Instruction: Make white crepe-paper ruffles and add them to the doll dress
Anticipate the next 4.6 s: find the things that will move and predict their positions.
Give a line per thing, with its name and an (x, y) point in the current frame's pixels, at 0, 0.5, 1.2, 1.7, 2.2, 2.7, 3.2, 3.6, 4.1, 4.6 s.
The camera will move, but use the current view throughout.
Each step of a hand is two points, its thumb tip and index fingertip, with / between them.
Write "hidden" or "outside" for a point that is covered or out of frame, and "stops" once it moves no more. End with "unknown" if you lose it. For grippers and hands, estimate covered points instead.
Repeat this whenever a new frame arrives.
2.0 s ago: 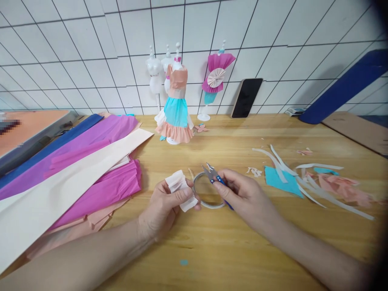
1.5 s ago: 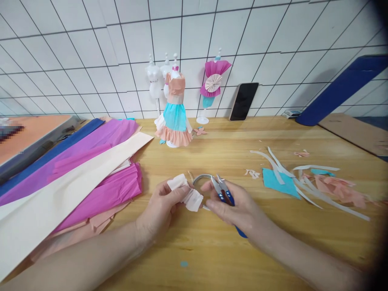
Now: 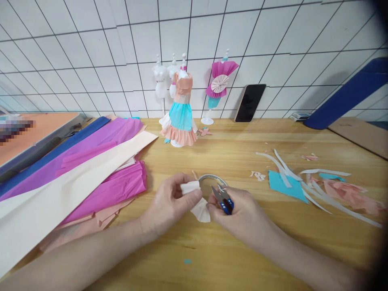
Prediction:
small white crepe-paper ruffle: (196, 201) (189, 205) (189, 211) (182, 200) (176, 197) (167, 187) stops
blue-handled thread snips: (224, 200) (222, 201) (241, 212) (223, 200) (205, 210) (205, 210) (218, 205) (215, 211) (248, 195) (219, 208)
left hand: (206, 192)/(201, 188) (196, 187)/(188, 193) (196, 196)/(188, 201) (177, 183)/(175, 191) (171, 178)/(167, 186) (172, 167)/(165, 181) (194, 185)/(196, 185) (205, 198)/(208, 200) (216, 246)/(225, 257) (223, 212)/(210, 215)
right hand: (212, 203)/(216, 210) (206, 210)/(205, 213) (213, 197)/(209, 198) (210, 202)/(204, 204) (210, 218)/(183, 191) (202, 218)/(182, 196) (200, 216)/(198, 207) (200, 229)/(202, 224) (232, 178)/(229, 191) (205, 221)/(199, 171)

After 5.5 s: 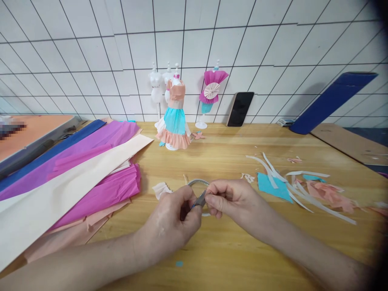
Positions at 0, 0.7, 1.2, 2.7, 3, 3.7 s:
blue-handled thread snips: (198, 203) (206, 207) hidden (185, 203) (185, 203) (202, 201)
left hand: (200, 208)/(194, 215) (194, 210)/(191, 221) (197, 218)/(197, 226) (197, 183)/(188, 195) (197, 183)/(190, 194) (142, 169)/(142, 176)
right hand: (203, 196)/(210, 208) (215, 212)/(204, 204) (219, 208)/(224, 219) (267, 140)/(275, 154) (258, 145)/(258, 156) (183, 205)/(181, 208)

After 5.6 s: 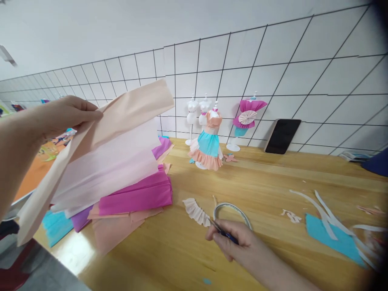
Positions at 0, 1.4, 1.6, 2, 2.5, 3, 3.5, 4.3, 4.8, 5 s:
blue-handled thread snips: (225, 233) (200, 220) (192, 231) (190, 236) (193, 222) (184, 192) (180, 188) (178, 207) (184, 180) (175, 158)
large white crepe-paper sheet: (104, 154) (114, 205) (116, 217) (116, 215) (117, 209) (118, 211) (122, 205) (110, 218) (119, 204) (120, 203)
left hand: (100, 116)/(101, 124) (126, 141)/(122, 144) (132, 156)/(122, 155) (131, 156)/(122, 154) (127, 146)/(124, 150) (134, 153)/(135, 156) (128, 152)/(130, 154) (152, 198)/(149, 198) (140, 168)/(139, 176) (136, 161)/(135, 166)
right hand: (207, 234)/(207, 242) (185, 219)/(185, 222) (178, 237)/(180, 237) (183, 250)/(180, 250) (179, 232)/(182, 232) (170, 190)/(173, 190) (167, 182)/(168, 183) (166, 192)/(168, 198) (174, 180)/(174, 183) (167, 164)/(168, 162)

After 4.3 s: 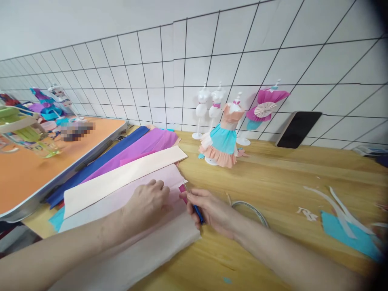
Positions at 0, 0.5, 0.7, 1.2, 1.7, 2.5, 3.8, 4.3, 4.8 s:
blue-handled thread snips: (196, 210) (200, 181) (186, 155) (175, 144) (206, 158) (259, 183) (264, 186) (272, 174) (278, 207)
large white crepe-paper sheet: (124, 222) (133, 208) (133, 206) (105, 178) (178, 169) (190, 193) (201, 187) (203, 186) (195, 198)
left hand: (165, 198)/(162, 197) (151, 168)/(150, 176) (146, 160)/(145, 165) (124, 134)/(129, 135) (197, 188)/(191, 189) (224, 201)/(220, 210) (210, 175)/(205, 183) (209, 177)/(206, 178) (201, 197)/(198, 207)
right hand: (183, 194)/(184, 199) (189, 180)/(189, 183) (179, 162)/(179, 159) (171, 148)/(171, 145) unknown

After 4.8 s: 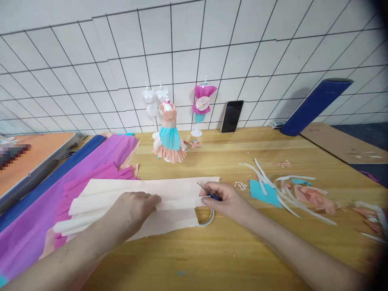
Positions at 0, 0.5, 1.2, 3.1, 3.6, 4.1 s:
blue-handled thread snips: (210, 192) (206, 186) (208, 184) (216, 210) (213, 204) (216, 209)
left hand: (150, 203)/(149, 213) (140, 184)/(143, 188) (164, 201)/(176, 193) (138, 237)/(146, 229) (143, 202)/(147, 204) (147, 193)/(149, 188)
right hand: (202, 200)/(204, 202) (200, 190)/(201, 192) (203, 185)/(201, 179) (213, 213)/(216, 216) (204, 206)/(206, 212) (211, 208)/(205, 204)

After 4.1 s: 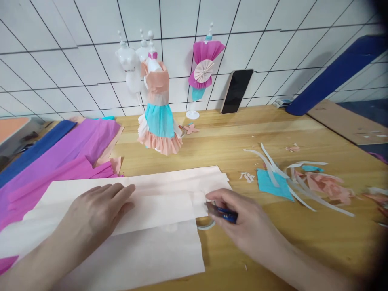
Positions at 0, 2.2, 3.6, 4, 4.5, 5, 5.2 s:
blue-handled thread snips: (222, 213) (215, 252) (240, 214) (218, 179) (211, 160) (218, 171) (221, 167)
large white crepe-paper sheet: (127, 222) (125, 249) (98, 250) (86, 249) (103, 227) (88, 245) (89, 253)
left hand: (129, 200)/(133, 191) (71, 266)/(82, 236) unknown
right hand: (215, 210)/(207, 206) (218, 246)/(200, 236) (214, 205)/(214, 206) (199, 191)/(198, 166) (196, 169)/(193, 162) (204, 172)/(203, 178) (202, 184)/(206, 176)

